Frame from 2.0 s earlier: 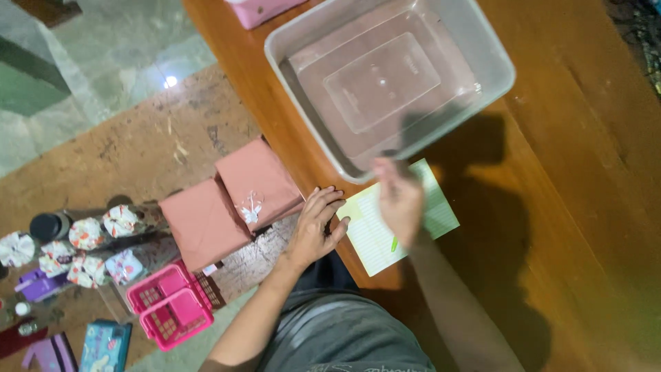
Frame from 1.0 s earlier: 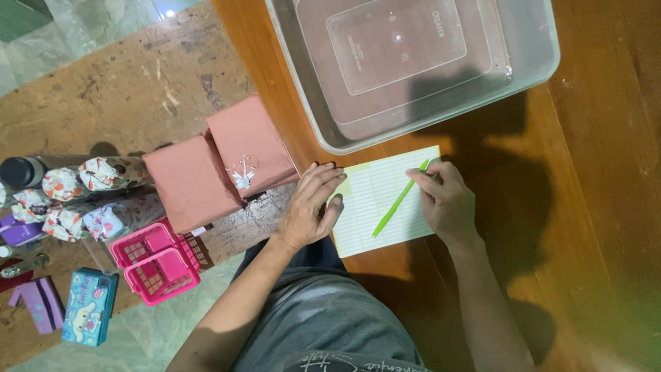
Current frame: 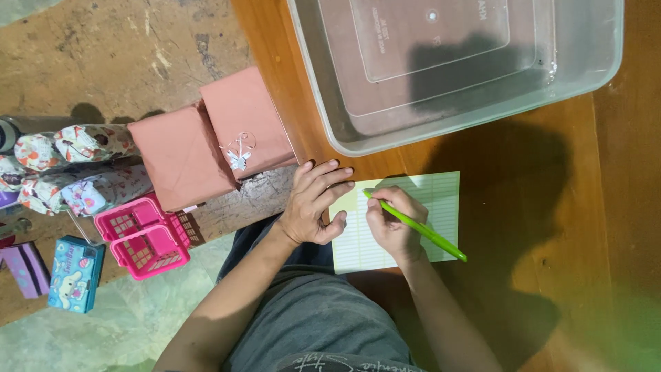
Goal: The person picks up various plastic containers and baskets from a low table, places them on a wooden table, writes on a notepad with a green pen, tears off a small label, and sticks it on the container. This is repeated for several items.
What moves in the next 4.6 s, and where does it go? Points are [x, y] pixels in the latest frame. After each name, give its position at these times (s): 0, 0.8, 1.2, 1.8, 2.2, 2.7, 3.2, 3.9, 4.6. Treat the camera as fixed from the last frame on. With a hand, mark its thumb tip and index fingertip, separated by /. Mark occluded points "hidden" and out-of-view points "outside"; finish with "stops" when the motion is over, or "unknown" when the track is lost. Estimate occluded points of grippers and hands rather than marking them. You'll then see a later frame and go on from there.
green pen: [415, 224] [411, 224] [411, 224] [412, 225] [413, 224] [426, 221] [407, 220] [413, 256] [413, 256]
sheet of sticker labels: [396, 222] [396, 222] [396, 222] [396, 222] [396, 222] [396, 222] [400, 229] [412, 227] [412, 220]
left hand: [342, 216]/[350, 187] [342, 215]/[349, 187] [341, 214]/[349, 186] [341, 215]/[348, 187] [341, 214]/[348, 186] [351, 211]/[353, 178] [360, 198]/[360, 184] [368, 192]/[371, 166] [367, 192]/[370, 169]
right hand: [374, 199]/[376, 197] [370, 197]/[373, 194] [371, 197]/[374, 193] [374, 195]/[378, 192] [377, 194]/[379, 193] [428, 188]/[429, 177] [427, 200]/[419, 175] [376, 195]/[385, 190] [377, 193]/[383, 187]

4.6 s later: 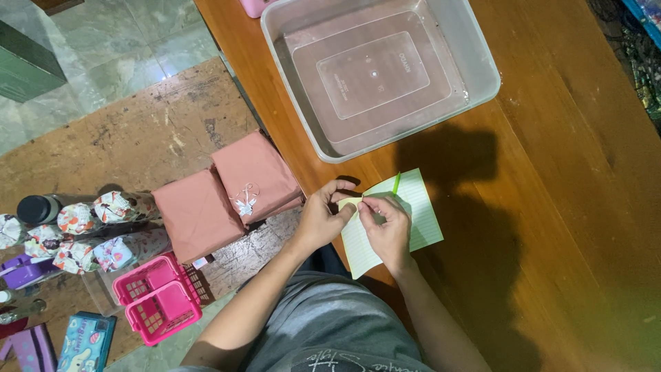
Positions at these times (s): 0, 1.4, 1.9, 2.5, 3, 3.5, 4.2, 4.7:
clear plastic tub: [378, 70] [378, 70] [385, 70] [411, 87] [402, 134] [426, 129] [427, 126] [428, 120]
sheet of sticker labels: [391, 221] [374, 221] stops
small white label: hidden [381, 193] [381, 192] [415, 177] [464, 155] [432, 144] [433, 138] [433, 138]
left hand: [352, 205]/[352, 187] [368, 196]/[371, 186] [298, 137]/[313, 113] [376, 143]/[366, 119] [393, 154]/[390, 117] [386, 123]/[383, 90] [401, 133]/[374, 93] [395, 129]/[374, 89]
right hand: [360, 205]/[364, 199] [388, 203]/[387, 194] [391, 197]/[392, 198] [400, 179]/[410, 172] [475, 156]/[482, 158] [441, 149]/[448, 162] [433, 137]/[451, 150] [437, 135]/[471, 146]

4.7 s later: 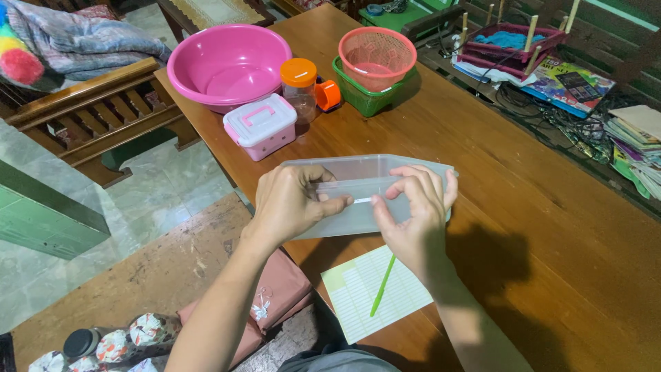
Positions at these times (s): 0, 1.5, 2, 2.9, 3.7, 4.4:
clear plastic tub: [362, 193] [439, 128] [445, 115] [449, 124] [449, 124] hidden
small white label: [362, 200] [403, 155] [403, 144] [405, 142] hidden hidden
left hand: [345, 203]/[329, 185] [350, 213]/[339, 201] [349, 210]/[338, 198] [353, 215]/[342, 201] [345, 309]/[329, 270] outside
right hand: [372, 201]/[390, 201] [425, 170]/[429, 164] [421, 160]/[427, 158] [367, 231]/[368, 225] [345, 250]/[313, 256] outside

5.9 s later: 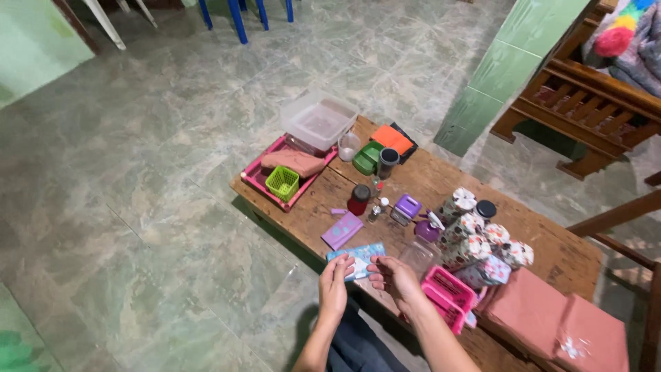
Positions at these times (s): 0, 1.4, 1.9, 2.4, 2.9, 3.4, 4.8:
clear plastic tub: [320, 119] [320, 119] [288, 112] [290, 121] [287, 110] [299, 86] [465, 271]
left hand: [341, 260]/[347, 254] [314, 142]/[317, 142] [290, 126]/[290, 122] [278, 139]/[282, 134] [281, 109]/[285, 110] [295, 59]/[301, 57] [434, 213]/[452, 198]
right hand: [383, 258]/[373, 259] [330, 147]/[324, 149] [311, 138]/[307, 140] [315, 140]/[311, 141] [310, 128]/[306, 130] [304, 67]/[325, 58] [447, 316]/[479, 338]

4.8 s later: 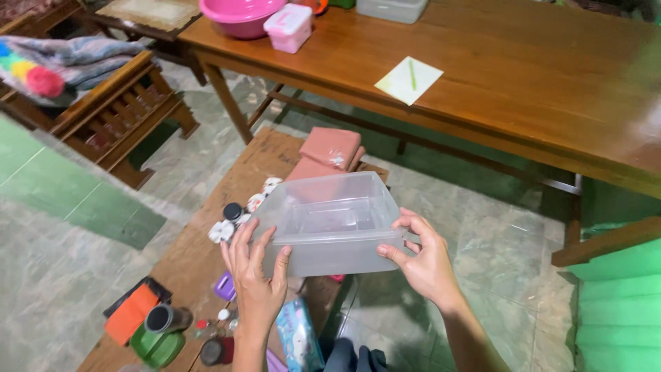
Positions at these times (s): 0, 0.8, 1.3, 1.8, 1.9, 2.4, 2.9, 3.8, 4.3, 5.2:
clear plastic tub: [330, 222] [365, 86] [384, 32] [390, 9] [390, 7] [374, 9] [372, 13] [365, 17] stops
green pen: [412, 74] [412, 74] [412, 74] [412, 74] [412, 74] [412, 74] [412, 74] [402, 57] [412, 61] [411, 69]
left hand: [288, 250]/[275, 231] [332, 132]/[320, 117] [355, 83]/[345, 72] [368, 60]/[359, 54] [369, 58]/[361, 53] [369, 64]/[366, 58] [371, 74]/[362, 64] [383, 91]/[382, 88] [388, 91]/[386, 85] [388, 89]/[384, 83]
right hand: [380, 249]/[394, 227] [413, 140]/[426, 126] [418, 80]/[427, 69] [416, 51]/[422, 39] [415, 49]/[422, 36] [410, 58]/[414, 51] [412, 61]/[414, 49] [408, 77]/[408, 73] [397, 77]/[396, 78] [394, 86]/[394, 78]

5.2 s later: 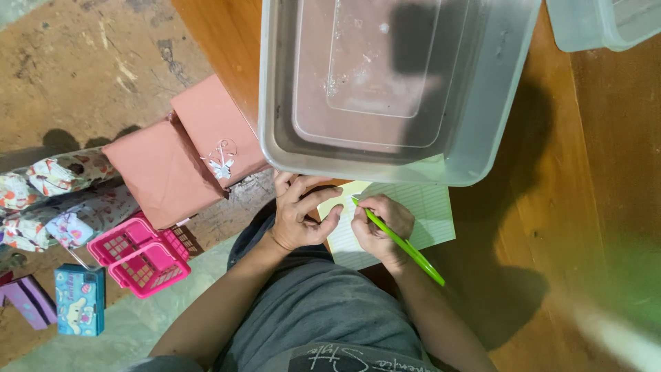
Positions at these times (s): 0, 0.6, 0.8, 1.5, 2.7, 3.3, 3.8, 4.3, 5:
green pen: [399, 241] [395, 241] [394, 241] [390, 240] [385, 241] [373, 256] [351, 268] stops
small white label: hidden hidden hidden hidden hidden hidden hidden [339, 203] [360, 193]
left hand: [338, 207]/[338, 193] [336, 208]/[336, 193] [336, 208]/[336, 194] [335, 208]/[335, 194] [334, 210]/[335, 194] [340, 212]/[330, 187] [329, 208]/[327, 186] [331, 213]/[333, 188] [327, 215]/[331, 199]
right hand: [358, 206]/[364, 202] [355, 207]/[361, 203] [354, 207]/[361, 202] [354, 206]/[360, 202] [361, 205]/[363, 201] [380, 205]/[380, 204] [400, 217]/[398, 189] [340, 210]/[347, 203] [369, 208]/[371, 208]

